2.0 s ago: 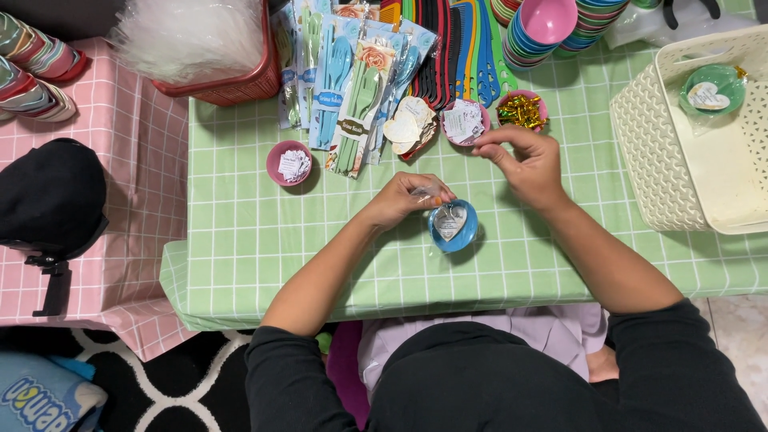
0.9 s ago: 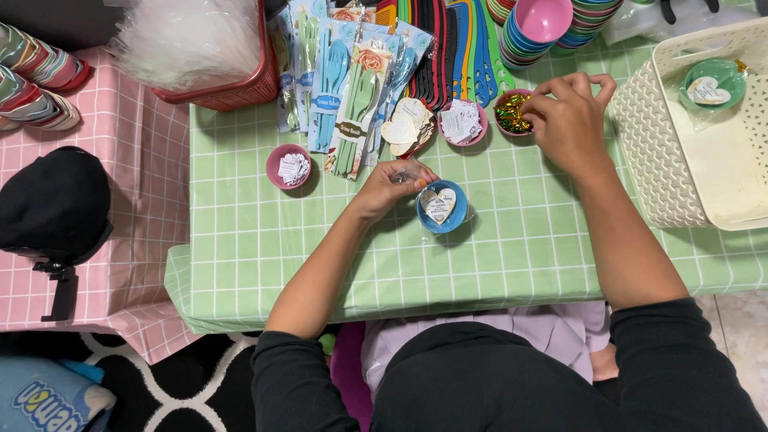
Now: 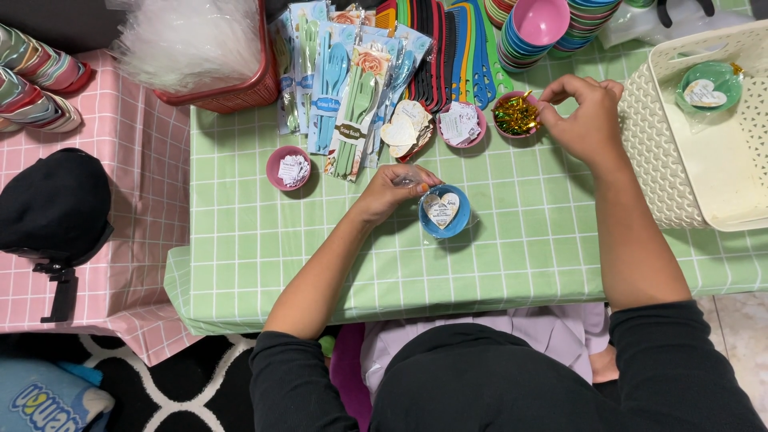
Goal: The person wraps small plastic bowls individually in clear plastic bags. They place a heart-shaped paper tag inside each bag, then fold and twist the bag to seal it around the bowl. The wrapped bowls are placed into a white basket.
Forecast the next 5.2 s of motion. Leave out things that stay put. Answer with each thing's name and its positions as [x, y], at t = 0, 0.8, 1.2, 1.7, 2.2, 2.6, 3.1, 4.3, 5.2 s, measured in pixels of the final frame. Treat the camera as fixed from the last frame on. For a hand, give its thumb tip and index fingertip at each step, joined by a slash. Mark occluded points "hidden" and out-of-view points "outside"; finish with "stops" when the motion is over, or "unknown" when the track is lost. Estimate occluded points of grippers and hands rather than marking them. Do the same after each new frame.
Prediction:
blue bowl in clear bag with heart tag: [444, 211] [446, 216] [445, 221] [446, 215] [445, 212] [445, 209] [444, 208] [435, 228] [438, 200]
gold twist tie: [532, 110] [455, 174] [447, 180] [440, 180] [453, 175] [441, 180] [438, 185] [432, 197] [439, 185]
left hand: [428, 190]/[432, 184] [437, 195]/[439, 190] [439, 199]/[440, 195] [439, 192]/[436, 192] [437, 189]/[440, 183] [437, 185]/[437, 178] [438, 183]/[436, 174] [441, 208]/[430, 174] [434, 178]/[434, 180]
right hand: [538, 105]/[541, 102] [463, 165]/[463, 150] [448, 172]/[449, 157] [449, 170]/[442, 178] [451, 173]/[452, 169] [441, 179]/[443, 176] [442, 181]/[437, 180] [435, 215]/[433, 202] [450, 189]/[444, 184]

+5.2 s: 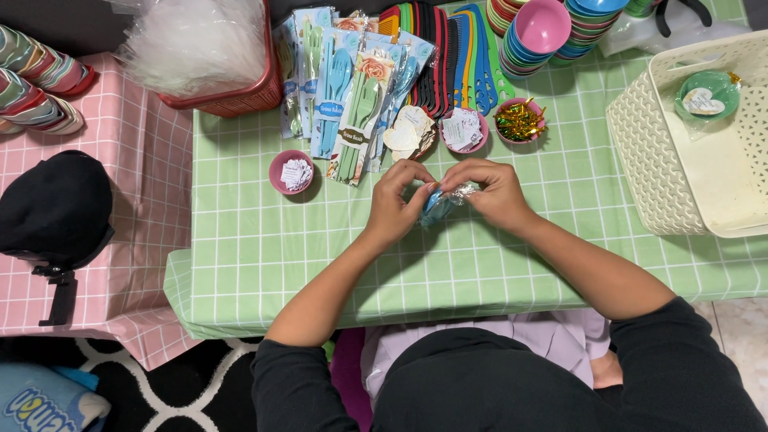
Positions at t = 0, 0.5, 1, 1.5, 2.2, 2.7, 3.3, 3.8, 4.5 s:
blue bowl in clear bag with heart tag: [438, 205] [434, 207] [444, 206] [452, 207] [446, 197] [450, 218] [447, 218] [444, 212] [445, 212]
gold twist tie: [439, 190] [434, 190] [444, 186] [455, 181] [450, 181] hidden hidden hidden hidden
left hand: [434, 183]/[434, 185] [432, 188]/[432, 190] [441, 188]/[442, 193] [448, 194]/[449, 197] [453, 203]/[459, 190] [453, 198]/[448, 195] [455, 203]/[442, 202] [442, 190]/[436, 185] [429, 182]/[423, 189]
right hand: [450, 194]/[445, 189] [439, 192]/[436, 187] [444, 189]/[446, 181] [453, 179]/[455, 166] [458, 163]/[468, 146] [447, 182]/[459, 148] [455, 179]/[476, 141] [445, 183]/[456, 144] [441, 184]/[443, 183]

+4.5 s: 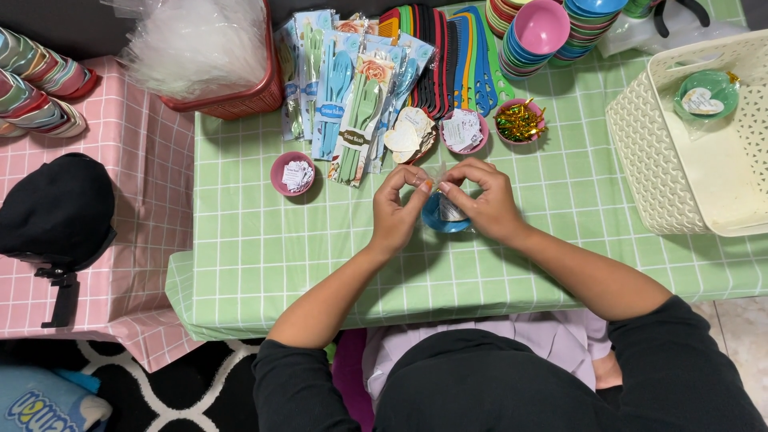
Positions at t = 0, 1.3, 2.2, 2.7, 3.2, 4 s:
left hand: [430, 183]/[424, 190] [431, 183]/[397, 151] [442, 192]/[438, 191] [440, 192]/[438, 181] [440, 192]/[436, 181] [441, 191]/[435, 172]
right hand: [442, 185]/[444, 184] [437, 188]/[441, 186] [453, 172]/[451, 181] [458, 165]/[454, 169] [437, 191]/[448, 163] [442, 187]/[447, 163]

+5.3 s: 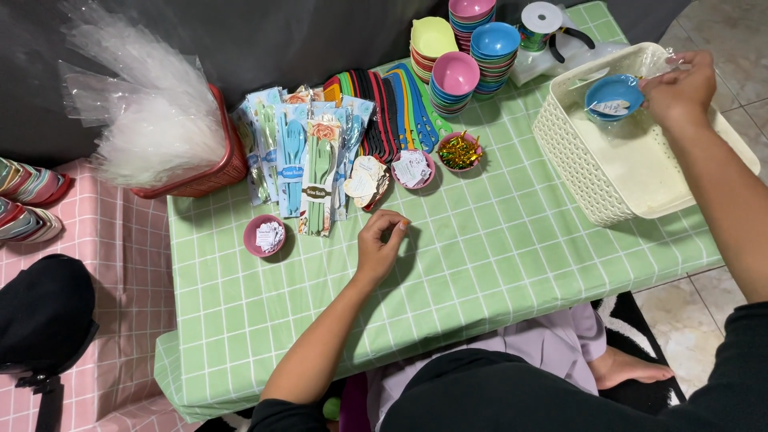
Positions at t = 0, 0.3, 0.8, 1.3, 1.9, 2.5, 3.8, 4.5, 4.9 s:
left hand: [405, 222]/[409, 223] [409, 224]/[412, 225] [410, 224]/[413, 225] [406, 224]/[410, 226] [248, 196]/[242, 191] [110, 177]/[130, 169] [398, 218]/[399, 210] [403, 226]/[403, 216] [406, 233]/[402, 234]
right hand: [643, 84]/[672, 61] [637, 87]/[679, 51] [597, 130]/[595, 106] [587, 89]/[587, 82] [439, 210]/[436, 210] [427, 226]/[425, 225] [417, 220]/[410, 211] [421, 223]/[424, 217] [421, 222]/[419, 220]

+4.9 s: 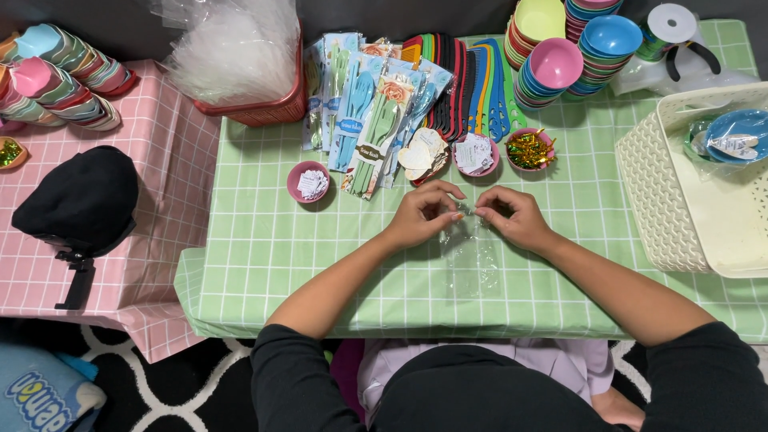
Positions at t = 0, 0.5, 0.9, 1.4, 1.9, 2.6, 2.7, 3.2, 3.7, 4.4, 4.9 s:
clear plastic bag: [470, 253] [475, 258] [482, 251] [484, 248] [482, 245] [476, 246] [478, 244] [471, 236] [469, 235] [459, 229] [457, 229]
small pink plastic bowl: [556, 64] [556, 64] [556, 64] [559, 58] [569, 49] [481, 149] [472, 161] [470, 165] [462, 177] [463, 178] [455, 177]
left hand: [461, 214]/[457, 214] [458, 211]/[456, 214] [457, 208]/[459, 208] [455, 208]/[457, 206] [451, 205]/[457, 207] [448, 203]/[449, 211] [449, 205]/[449, 211] [448, 206]/[447, 212] [446, 203]/[448, 207] [440, 199]/[432, 178] [439, 193]/[432, 167]
right hand: [477, 208]/[476, 205] [485, 207]/[490, 212] [552, 107]/[548, 91] [531, 87]/[545, 81] [559, 65]/[557, 64] [477, 175]/[490, 113] [477, 180]/[466, 128] [483, 177]/[460, 141] [468, 201]/[445, 159] [470, 190]/[451, 156] [467, 184]/[451, 150]

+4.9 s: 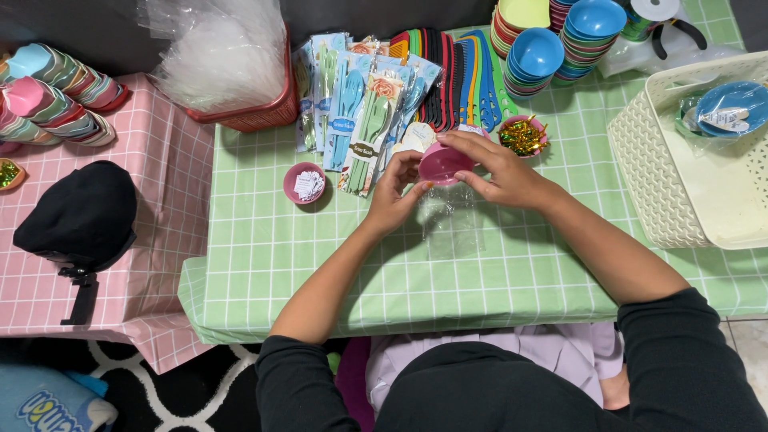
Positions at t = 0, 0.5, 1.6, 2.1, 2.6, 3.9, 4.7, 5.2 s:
clear plastic bag: [451, 217] [456, 218] [452, 216] [437, 260] [403, 284] [401, 281] [460, 242] [471, 239]
small pink plastic bowl: [445, 164] [443, 169] [444, 173] [456, 220] [441, 270] [440, 267] [462, 197] [463, 192]
heart-shaped paper tag: hidden hidden hidden hidden [425, 134] [411, 141] [471, 155] [458, 178]
left hand: [432, 184]/[423, 158] [433, 183]/[423, 151] [426, 178]/[426, 152] [440, 215]/[454, 189] [429, 259]/[459, 242] [426, 255]/[456, 236] [442, 203]/[448, 168] [446, 198]/[446, 163]
right hand: [458, 172]/[439, 138] [460, 168]/[437, 142] [462, 164]/[442, 145] [494, 117]/[490, 110] [440, 143]/[438, 134] [413, 138]/[409, 132] [481, 145]/[478, 143] [471, 170]/[466, 171]

